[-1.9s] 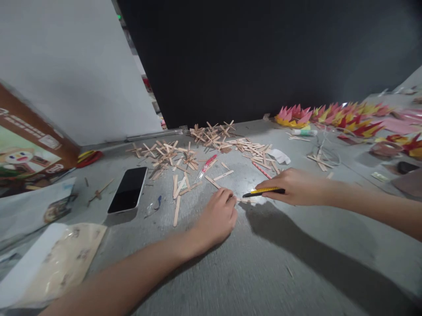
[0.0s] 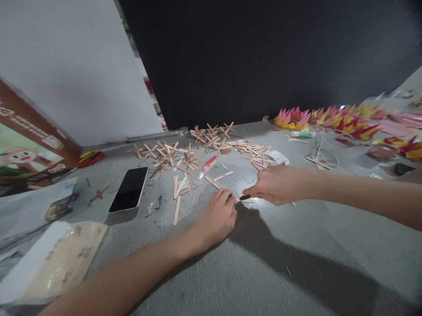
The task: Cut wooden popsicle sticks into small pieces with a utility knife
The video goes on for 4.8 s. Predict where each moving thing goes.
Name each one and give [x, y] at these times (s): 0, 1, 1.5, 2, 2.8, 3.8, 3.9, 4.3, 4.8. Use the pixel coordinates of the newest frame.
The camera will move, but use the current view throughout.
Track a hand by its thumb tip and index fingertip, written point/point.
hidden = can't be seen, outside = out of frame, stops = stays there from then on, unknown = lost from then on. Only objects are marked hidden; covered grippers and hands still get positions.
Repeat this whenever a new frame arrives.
yellow and black utility knife: [248, 196] [257, 174] [252, 192] [249, 194] [248, 192] stops
wooden popsicle stick: [242, 201] [217, 175] [228, 173] [229, 175] [229, 174] [231, 183] [231, 180] [233, 179] [231, 176]
left hand: [234, 208]/[240, 206] [216, 179]/[215, 167] [234, 184]/[237, 181] [234, 185]/[237, 176] [236, 184]/[238, 175] [233, 189]/[240, 180] [235, 188]/[239, 180] stops
right hand: [258, 192]/[254, 197] [262, 175]/[253, 161] [254, 196]/[242, 184] [255, 198]/[244, 185] [256, 201]/[244, 188] [255, 206]/[244, 191] stops

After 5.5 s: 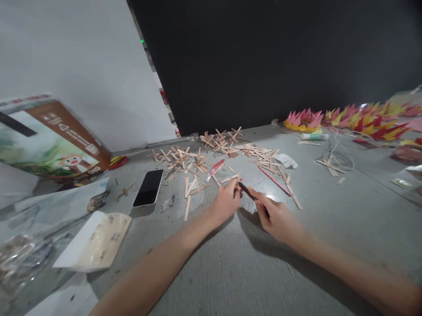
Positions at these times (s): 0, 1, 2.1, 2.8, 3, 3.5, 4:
yellow and black utility knife: [251, 195] [252, 190] [255, 185] [267, 176] [261, 173] [256, 174] [255, 177]
wooden popsicle stick: [238, 183] [232, 183] [222, 176] [245, 182] [245, 180] [247, 185] [248, 187]
left hand: [239, 189]/[244, 181] [242, 183]/[238, 169] [226, 179]/[223, 165] [248, 189]/[244, 187] [248, 187]/[245, 190] stops
right hand: [258, 205]/[248, 192] [257, 198]/[246, 185] [263, 190]/[254, 181] [269, 183]/[267, 187] [257, 178]/[259, 182] [253, 179]/[257, 185] [251, 181]/[254, 186]

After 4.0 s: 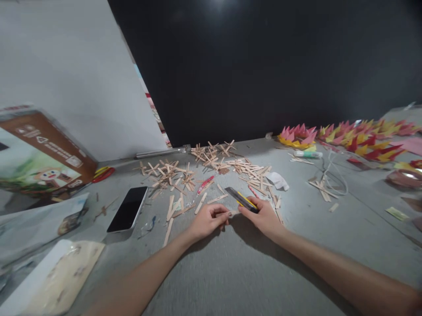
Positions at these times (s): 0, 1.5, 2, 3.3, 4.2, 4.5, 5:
yellow and black utility knife: [243, 201] [237, 208] [234, 212] [237, 217] [240, 220] stops
wooden popsicle stick: [234, 212] [208, 195] [209, 195] [217, 200] [217, 205] [219, 209] [219, 210]
left hand: [233, 214]/[230, 219] [218, 198]/[212, 193] [221, 200]/[215, 193] [220, 205]/[223, 196] [221, 209]/[225, 198] stops
right hand: [239, 206]/[242, 211] [239, 214]/[232, 202] [239, 219]/[227, 205] [242, 224]/[229, 211] [243, 225]/[232, 213] stops

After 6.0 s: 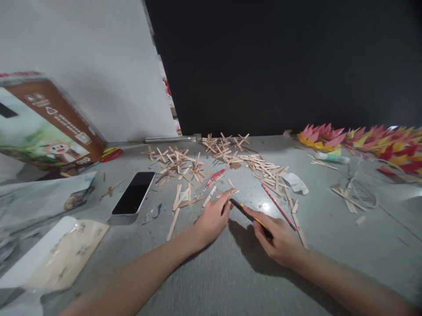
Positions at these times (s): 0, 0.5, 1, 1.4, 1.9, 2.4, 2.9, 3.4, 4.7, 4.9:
yellow and black utility knife: [251, 218] [247, 214] [245, 212] [247, 213] [258, 211] [258, 210] [258, 210] [263, 198] [259, 213] [258, 213]
wooden popsicle stick: [229, 203] [227, 203] [227, 204] [220, 199] [231, 204] [236, 203] [234, 212] [241, 219] [238, 215] [238, 215]
left hand: [229, 204]/[236, 191] [229, 203]/[234, 188] [229, 203]/[233, 191] [220, 194]/[221, 186] [235, 210]/[237, 190] [238, 214]/[245, 213] [223, 204]/[235, 188] [235, 210]/[237, 212] stops
right hand: [256, 226]/[244, 210] [255, 225]/[242, 208] [257, 228]/[244, 208] [264, 233]/[251, 212] [268, 221]/[257, 203] [266, 220]/[256, 203] [265, 219]/[255, 202] [266, 204]/[256, 188] [260, 211]/[252, 209] [261, 212]/[252, 210]

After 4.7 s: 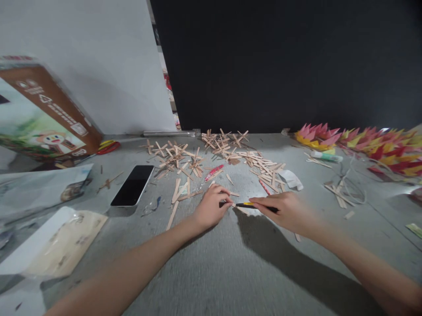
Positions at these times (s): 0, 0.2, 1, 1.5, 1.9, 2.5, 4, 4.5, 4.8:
yellow and black utility knife: [255, 206] [255, 206] [256, 207] [249, 204] [242, 204] [243, 188] [242, 209] stops
wooden popsicle stick: [233, 194] [233, 194] [233, 194] [231, 193] [230, 193] [221, 176] [221, 186] stops
left hand: [232, 203]/[234, 205] [232, 203]/[234, 205] [231, 203]/[234, 205] [220, 189]/[226, 186] [217, 189]/[221, 184] [204, 183]/[204, 175] [224, 195]/[227, 185] stops
right hand: [257, 205]/[249, 203] [257, 205]/[249, 204] [258, 206]/[249, 204] [251, 201]/[255, 209] [245, 200]/[254, 205] [244, 189]/[239, 180] [245, 217]/[236, 205] stops

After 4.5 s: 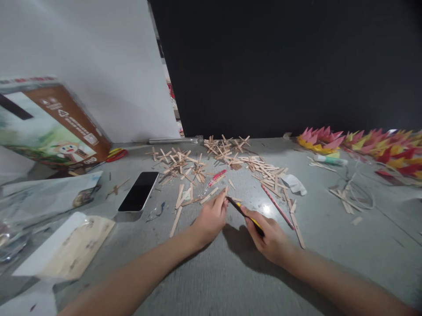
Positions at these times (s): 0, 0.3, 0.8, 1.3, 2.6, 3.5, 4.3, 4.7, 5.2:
right hand: [248, 224]/[239, 212] [249, 223]/[239, 212] [249, 224]/[240, 212] [249, 224]/[240, 213] [249, 223]/[239, 212] [249, 223]/[240, 213] [247, 219]/[238, 209] [245, 219]/[236, 201] [245, 218]/[236, 200]

